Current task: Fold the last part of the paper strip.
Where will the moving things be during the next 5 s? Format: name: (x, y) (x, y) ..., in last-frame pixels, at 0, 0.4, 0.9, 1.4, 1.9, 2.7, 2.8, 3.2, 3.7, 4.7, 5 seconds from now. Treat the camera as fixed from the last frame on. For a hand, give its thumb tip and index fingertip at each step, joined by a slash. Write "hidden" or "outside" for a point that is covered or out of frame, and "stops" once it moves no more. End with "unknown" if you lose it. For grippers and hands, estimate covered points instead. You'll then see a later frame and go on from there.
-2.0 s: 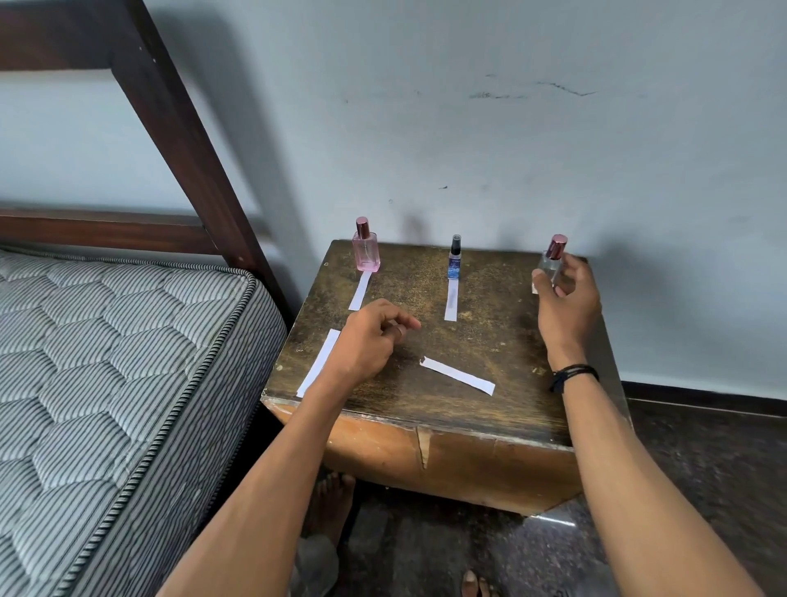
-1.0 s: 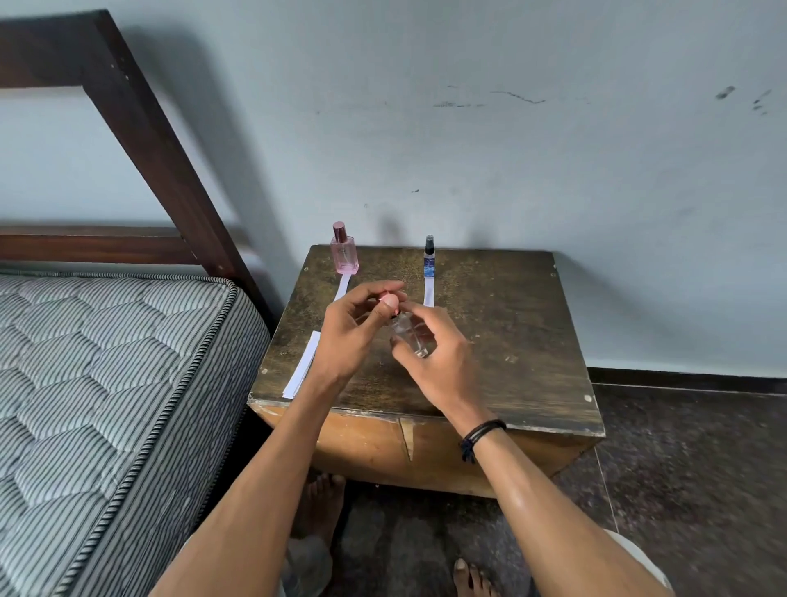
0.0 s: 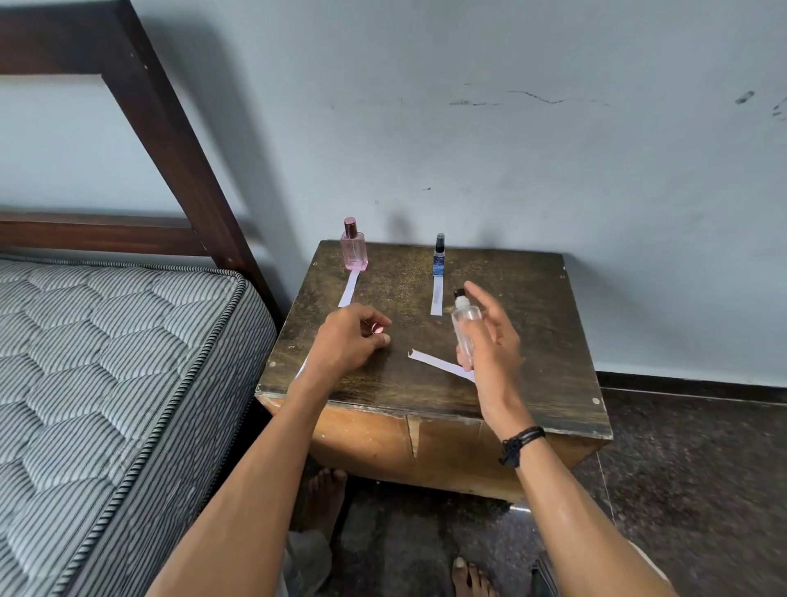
clear glass perfume bottle: (466, 326) (485, 335) (495, 332) (483, 333) (464, 343) (456, 352) (451, 353) (447, 355) (445, 356) (461, 350) (461, 350)
white paper strip with folded tip: (441, 364) (441, 364) (461, 365) (460, 349) (446, 336) (426, 343) (424, 344) (421, 346) (417, 346) (427, 343) (430, 340)
left hand: (388, 338)/(388, 325) (403, 337)/(402, 317) (422, 357)/(403, 356) (416, 334)/(408, 336) (411, 330)/(407, 324) (408, 333)/(413, 331) (409, 334)/(413, 330) stops
right hand: (462, 311)/(467, 282) (472, 328)/(474, 288) (482, 328)/(484, 291) (470, 333)/(470, 292) (449, 350)/(442, 314) (440, 355)/(434, 330) (435, 356)/(430, 331) (433, 356)/(429, 333) (430, 358)/(429, 335) (443, 354)/(443, 330) (444, 354)/(445, 331)

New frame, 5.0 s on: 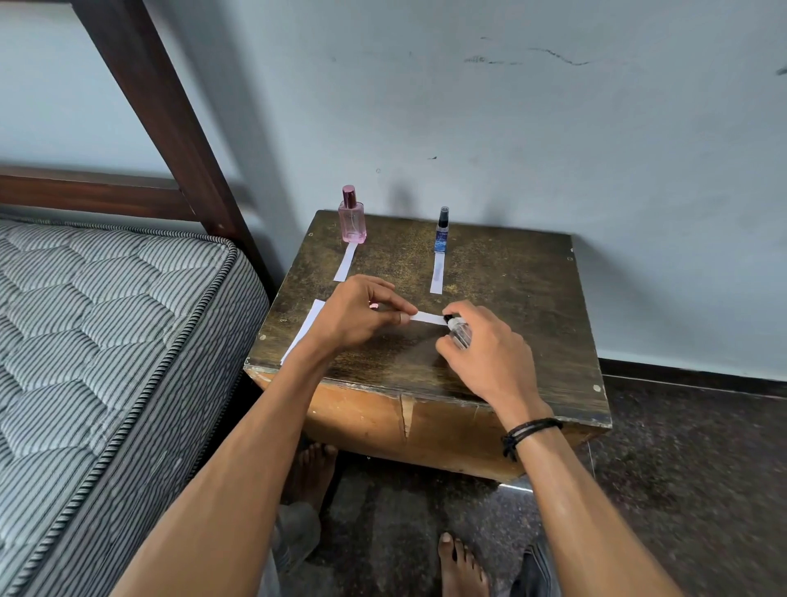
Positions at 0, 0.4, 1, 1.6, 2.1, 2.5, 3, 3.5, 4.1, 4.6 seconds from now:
clear glass perfume bottle: (460, 331) (459, 331) (473, 325) (483, 321) (490, 312) (478, 319) stops
white paper strip with folded tip: (433, 319) (432, 318) (434, 317) (433, 325) (419, 346) (414, 355) (421, 342) stops
left hand: (408, 319)/(413, 307) (407, 318)/(414, 307) (404, 317)/(410, 305) (407, 323)/(411, 307) (402, 312)/(411, 304) (409, 316)/(419, 312) (406, 308)/(418, 301) (400, 303)/(411, 294) stops
right hand: (442, 334)/(445, 311) (441, 335)/(443, 311) (454, 327)/(457, 303) (464, 320)/(467, 299) (471, 309)/(471, 285) (457, 314)/(455, 288) stops

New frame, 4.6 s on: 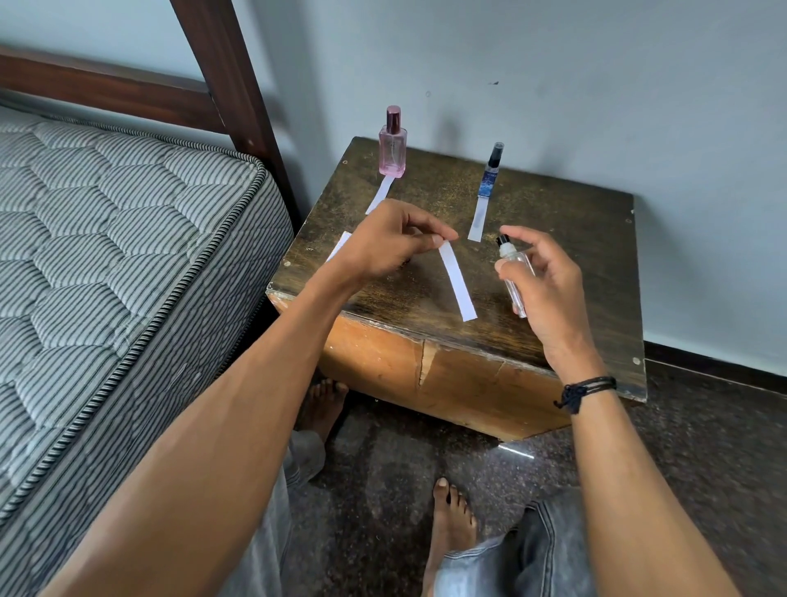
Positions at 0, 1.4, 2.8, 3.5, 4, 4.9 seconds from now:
clear glass perfume bottle: (519, 272) (481, 300) (513, 267) (501, 267) (490, 271) (491, 271)
pink metallic bottle cap: hidden hidden hidden (439, 226) (472, 237) (482, 246)
white paper strip with folded tip: (457, 282) (450, 284) (443, 299) stops
left hand: (438, 240)/(452, 236) (439, 250)/(445, 243) (430, 236)/(431, 228) (430, 235)/(435, 212) (466, 246)/(468, 226) (477, 250)/(482, 230)
right hand: (501, 261)/(502, 228) (458, 311)/(454, 281) (494, 261)/(506, 237) (481, 270)/(495, 237) (468, 277)/(482, 242) (473, 278)/(483, 249)

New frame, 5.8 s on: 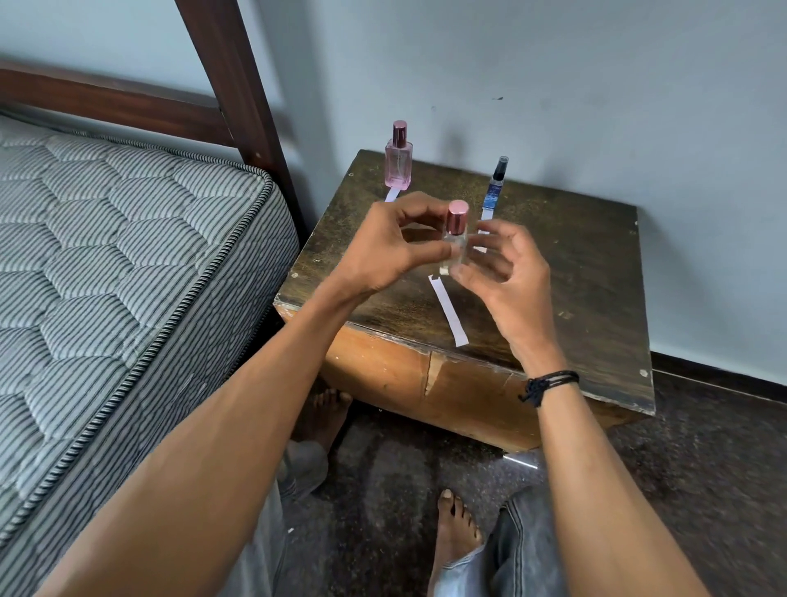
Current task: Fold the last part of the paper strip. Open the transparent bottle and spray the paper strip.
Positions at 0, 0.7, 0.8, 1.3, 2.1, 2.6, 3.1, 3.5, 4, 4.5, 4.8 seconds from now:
clear glass perfume bottle: (453, 252) (395, 253) stops
pink metallic bottle cap: (457, 217) (399, 222) stops
white paper strip with folded tip: (449, 310) (449, 312) (450, 312) (451, 300) (479, 276) (483, 276) (511, 228) (486, 228) (472, 236) (491, 232) (483, 226)
left hand: (452, 252)/(448, 219) (394, 254)/(399, 217) (395, 256)/(398, 218) (398, 259)/(401, 222) (402, 305)/(410, 300) (464, 323)/(473, 305) (466, 286)/(480, 283) (442, 283)/(456, 281) (429, 279)/(441, 283) (443, 270)/(455, 279) (444, 264)/(455, 273)
right hand: (450, 268)/(477, 228) (437, 280)/(429, 271) (438, 280)/(432, 276) (465, 266)/(459, 264) (503, 244)/(500, 232) (520, 238)/(521, 223) (576, 175)/(575, 163) (543, 166)/(555, 147) (524, 194)/(546, 170) (528, 195)/(535, 174) (510, 191)/(528, 165)

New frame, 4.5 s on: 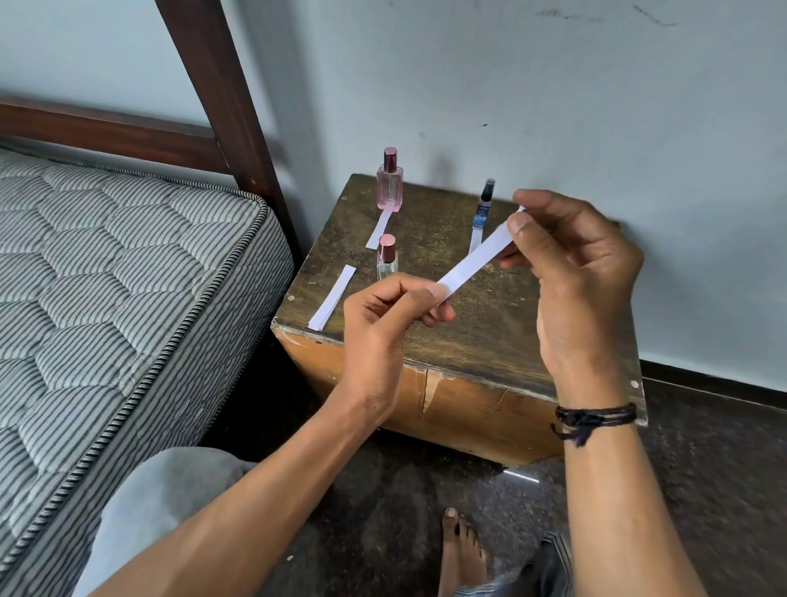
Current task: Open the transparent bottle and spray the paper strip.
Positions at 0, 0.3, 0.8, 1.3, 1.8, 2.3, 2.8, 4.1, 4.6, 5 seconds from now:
white paper strip with folded tip: (480, 256) (473, 251) (465, 249) (477, 251) (484, 252) (466, 258) (478, 255) (553, 278) (554, 299) (577, 279)
left hand: (436, 292)/(447, 301) (437, 286)/(447, 294) (441, 276)/(453, 282) (451, 275)/(464, 278) (448, 277)/(460, 279) (439, 275)/(452, 278) (444, 277)/(456, 278) (530, 318)/(538, 328) (521, 338)/(520, 337) (524, 345)/(524, 350)
right hand: (513, 219)/(519, 200) (497, 216)/(512, 192) (489, 221)/(501, 203) (500, 223)/(521, 197) (514, 219)/(537, 200) (486, 237)/(503, 214) (511, 228)/(527, 211) (567, 239)/(579, 232) (564, 269)/(567, 259) (583, 257)/(584, 248)

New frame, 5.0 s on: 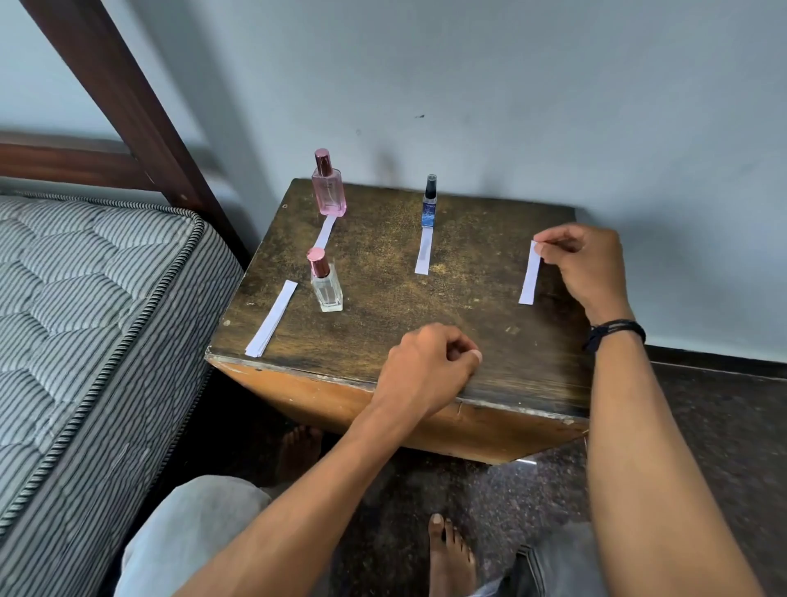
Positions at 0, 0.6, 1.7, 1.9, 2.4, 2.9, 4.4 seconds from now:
clear glass perfume bottle: (327, 291) (327, 291) (327, 291) (327, 291) (327, 291) (328, 288) (549, 222)
pink metallic bottle cap: (318, 262) (318, 262) (318, 262) (318, 262) (318, 262) (321, 261) (560, 194)
left hand: (476, 351)/(478, 356) (479, 348)/(479, 356) (480, 350)/(479, 359) (482, 350)/(479, 357) (290, 260)/(277, 246) (312, 300)/(308, 276) (517, 258)/(538, 220)
right hand: (538, 248)/(536, 239) (542, 235)/(537, 229) (536, 245)/(533, 243) (548, 234)/(544, 230) (453, 225)/(448, 219) (326, 310)/(330, 272) (545, 233)/(549, 207)

